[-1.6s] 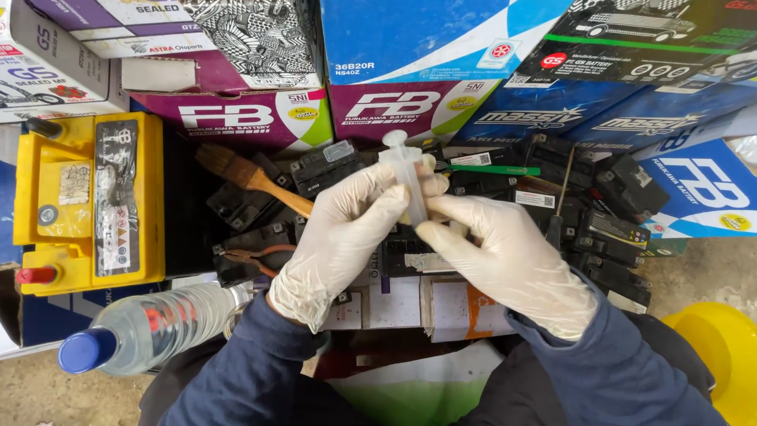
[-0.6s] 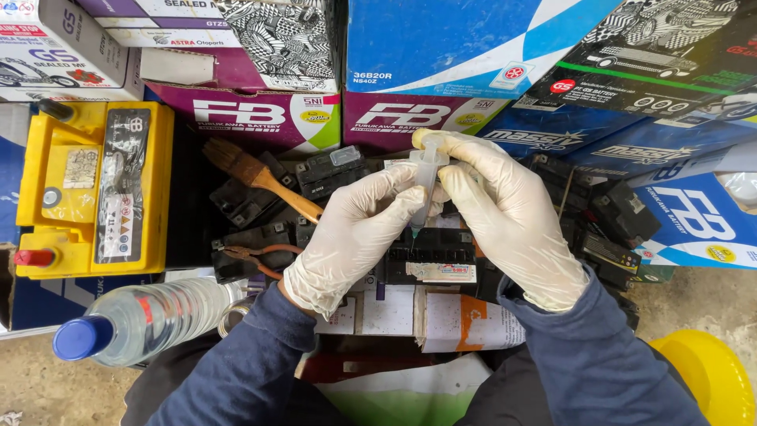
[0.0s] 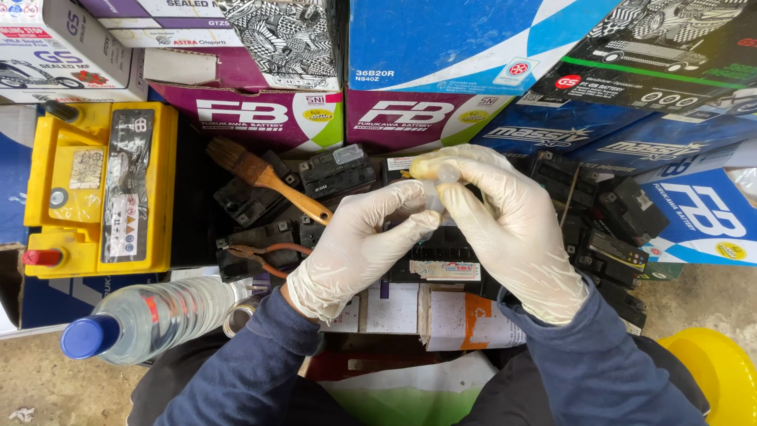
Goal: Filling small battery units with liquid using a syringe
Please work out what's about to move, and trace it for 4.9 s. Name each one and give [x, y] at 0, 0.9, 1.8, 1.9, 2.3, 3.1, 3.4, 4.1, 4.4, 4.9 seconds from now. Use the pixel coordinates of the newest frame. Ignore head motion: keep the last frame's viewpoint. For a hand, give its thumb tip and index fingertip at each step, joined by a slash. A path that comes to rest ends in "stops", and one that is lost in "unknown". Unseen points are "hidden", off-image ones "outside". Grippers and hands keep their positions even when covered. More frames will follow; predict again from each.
clear plastic syringe with needle: [435, 201] [432, 217] [435, 212] [436, 212] [434, 216] [430, 212] [431, 215] [440, 214] [453, 216] [459, 214]
left hand: [438, 217]/[451, 202] [421, 220]/[437, 232] [443, 233]/[450, 225] [440, 235]/[446, 230] [434, 238]/[443, 227] [430, 235]/[442, 223] [435, 239]/[444, 225] [439, 239]/[454, 223] [443, 242]/[459, 230] [443, 246]/[458, 232]
right hand: [444, 181]/[419, 168] [437, 210]/[421, 195] [443, 202]/[424, 188] [442, 203]/[425, 191] [441, 206]/[426, 193] [434, 202]/[431, 181] [426, 212]/[435, 191] [439, 201]/[446, 180] [466, 191]/[471, 175] [467, 195]/[467, 167]

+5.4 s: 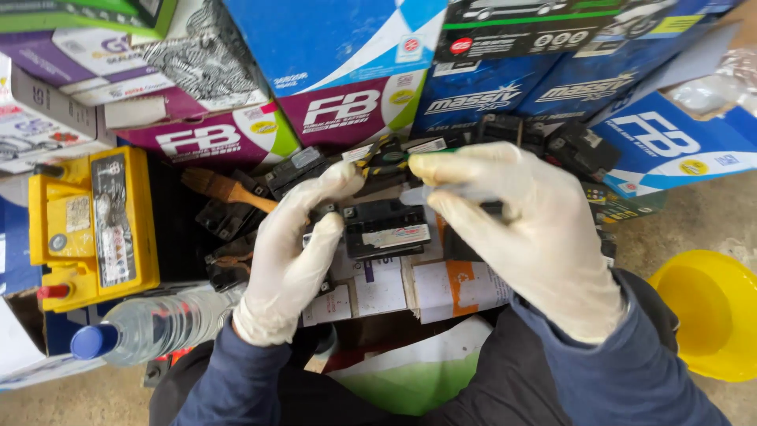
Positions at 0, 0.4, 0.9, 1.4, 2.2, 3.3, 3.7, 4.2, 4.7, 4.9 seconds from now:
clear plastic syringe with needle: [455, 193] [604, 282] outside [742, 378] [717, 352] [722, 355] [756, 344] [693, 295] [455, 200] [342, 154]
left hand: [340, 220]/[352, 180] [569, 387]/[570, 342] outside [710, 404]/[712, 402] [726, 403]/[729, 380] [746, 389]/[756, 369] outside [645, 330]/[710, 296] [455, 228]/[467, 202] [356, 174]/[374, 144]
right hand: [433, 199]/[421, 165] [560, 315]/[557, 295] [694, 375]/[749, 348] [681, 391]/[724, 350] [652, 352]/[685, 325] [673, 334]/[673, 327] [701, 338]/[699, 328] [709, 338]/[691, 306] [549, 198]/[498, 136] [431, 136]/[409, 118]

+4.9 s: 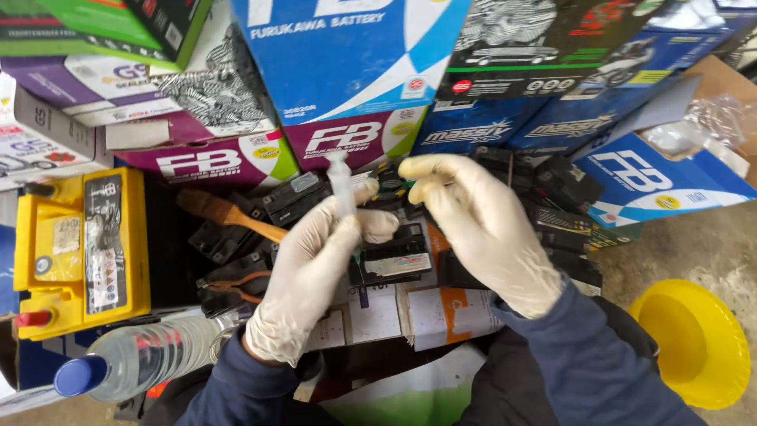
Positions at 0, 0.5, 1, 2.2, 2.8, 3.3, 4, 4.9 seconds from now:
clear plastic syringe with needle: [344, 199] [306, 187] [310, 190] [310, 192] [317, 194] [336, 197] [359, 220] [362, 236]
left hand: [358, 219]/[374, 188] [310, 195]/[337, 177] [313, 193]/[339, 177] [315, 198]/[337, 177] [326, 205]/[345, 185] [342, 218]/[356, 191] [359, 243]/[367, 233] [359, 249]/[376, 229]
right hand: [432, 188]/[410, 168] [370, 268]/[364, 210] [375, 291]/[366, 222] [363, 291]/[367, 224] [364, 290]/[365, 225] [393, 255]/[385, 190] [353, 222]/[335, 201] [359, 242]/[337, 224]

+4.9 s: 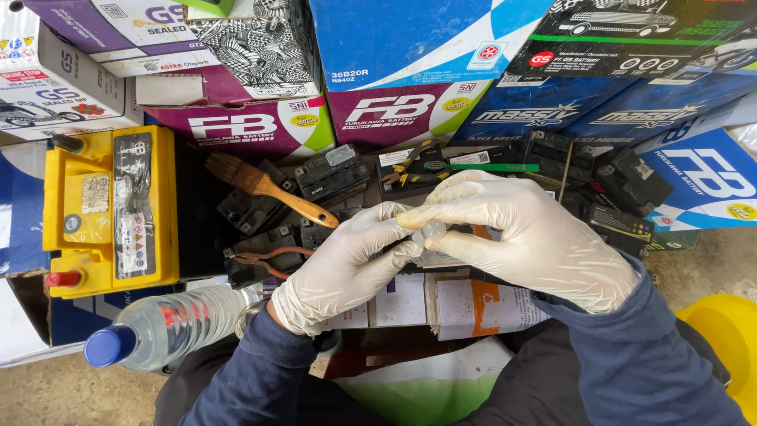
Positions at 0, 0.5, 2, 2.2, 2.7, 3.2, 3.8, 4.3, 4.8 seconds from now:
clear plastic syringe with needle: [426, 235] [423, 222] [425, 221] [427, 217] [426, 216] [425, 208] [427, 207] [449, 203] [448, 213]
left hand: [419, 248]/[439, 227] [418, 244]/[434, 223] [416, 224]/[446, 222] [417, 221]/[446, 213] [416, 214]/[444, 183] [412, 203]/[437, 173] [402, 191]/[442, 175] [432, 204]/[447, 238] [423, 225]/[439, 246]
right hand: [426, 244]/[401, 220] [418, 227]/[405, 213] [421, 218]/[403, 202] [420, 214]/[404, 196] [426, 205]/[404, 190] [424, 194]/[407, 179] [428, 183]/[419, 168] [466, 164]/[453, 149] [456, 206]/[438, 170]

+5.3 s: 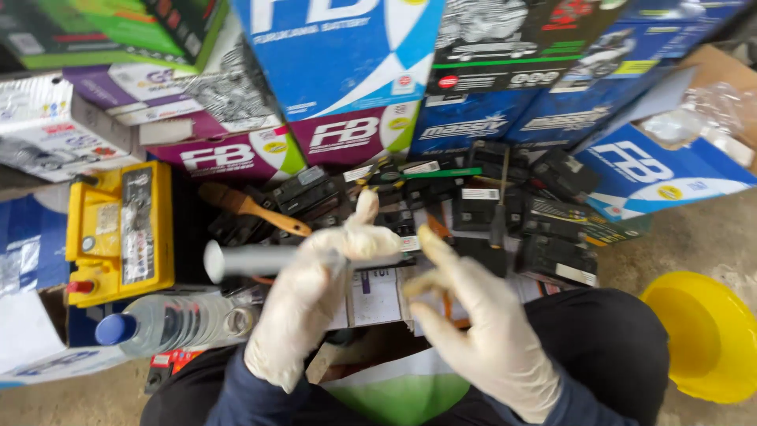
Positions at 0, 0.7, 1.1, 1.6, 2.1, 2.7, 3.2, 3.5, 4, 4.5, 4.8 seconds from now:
clear plastic syringe with needle: [296, 260] [644, 362] [714, 381] [715, 374] [698, 365] [710, 355] [517, 339] [429, 342] [440, 220] [413, 215] [392, 218]
left hand: [326, 265]/[390, 253] [644, 337]/[662, 337] [745, 390]/[728, 374] [741, 365]/[738, 379] [713, 350]/[693, 354] [715, 351]/[718, 348] [520, 385]/[516, 336] [428, 396]/[418, 334] [362, 279]/[328, 216] [368, 266]/[340, 205] [368, 265]/[342, 202]
right hand: [420, 299]/[426, 230] [644, 357]/[655, 323] [681, 372]/[691, 348] [673, 361]/[697, 348] [675, 356]/[689, 348] [677, 349]/[698, 332] [502, 332]/[511, 292] [449, 334]/[418, 315] [421, 227]/[406, 219] [391, 222]/[383, 217] [369, 225]/[368, 222]

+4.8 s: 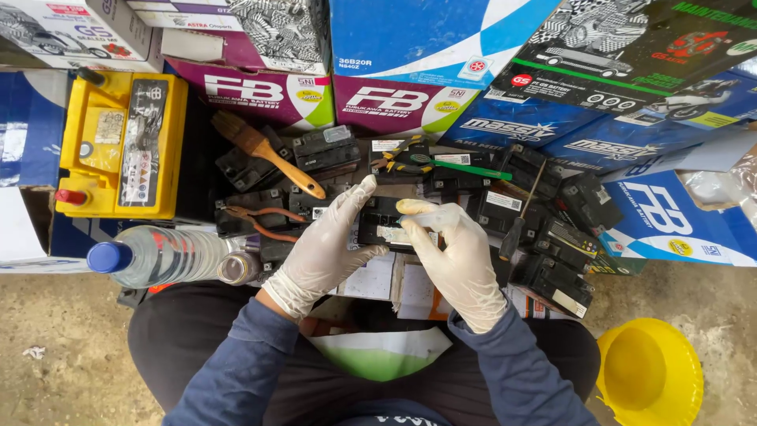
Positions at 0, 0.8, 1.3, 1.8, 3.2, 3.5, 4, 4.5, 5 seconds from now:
clear plastic syringe with needle: [431, 220] [406, 179] [404, 184] [391, 178] [409, 185] [407, 185] [405, 184] [402, 187] [409, 186]
left hand: [382, 252]/[375, 182] [376, 201]/[382, 159] [395, 196]/[406, 163] [396, 193]/[410, 168] [409, 201]/[421, 183] [409, 201]/[422, 186] [417, 200]/[425, 182] [402, 185]/[419, 194] [406, 178]/[432, 200]
right hand: [404, 221]/[404, 218] [393, 197]/[390, 172] [398, 206]/[393, 183] [427, 181]/[412, 146] [408, 181]/[409, 166] [409, 178]/[411, 165] [405, 169]/[410, 160] stops

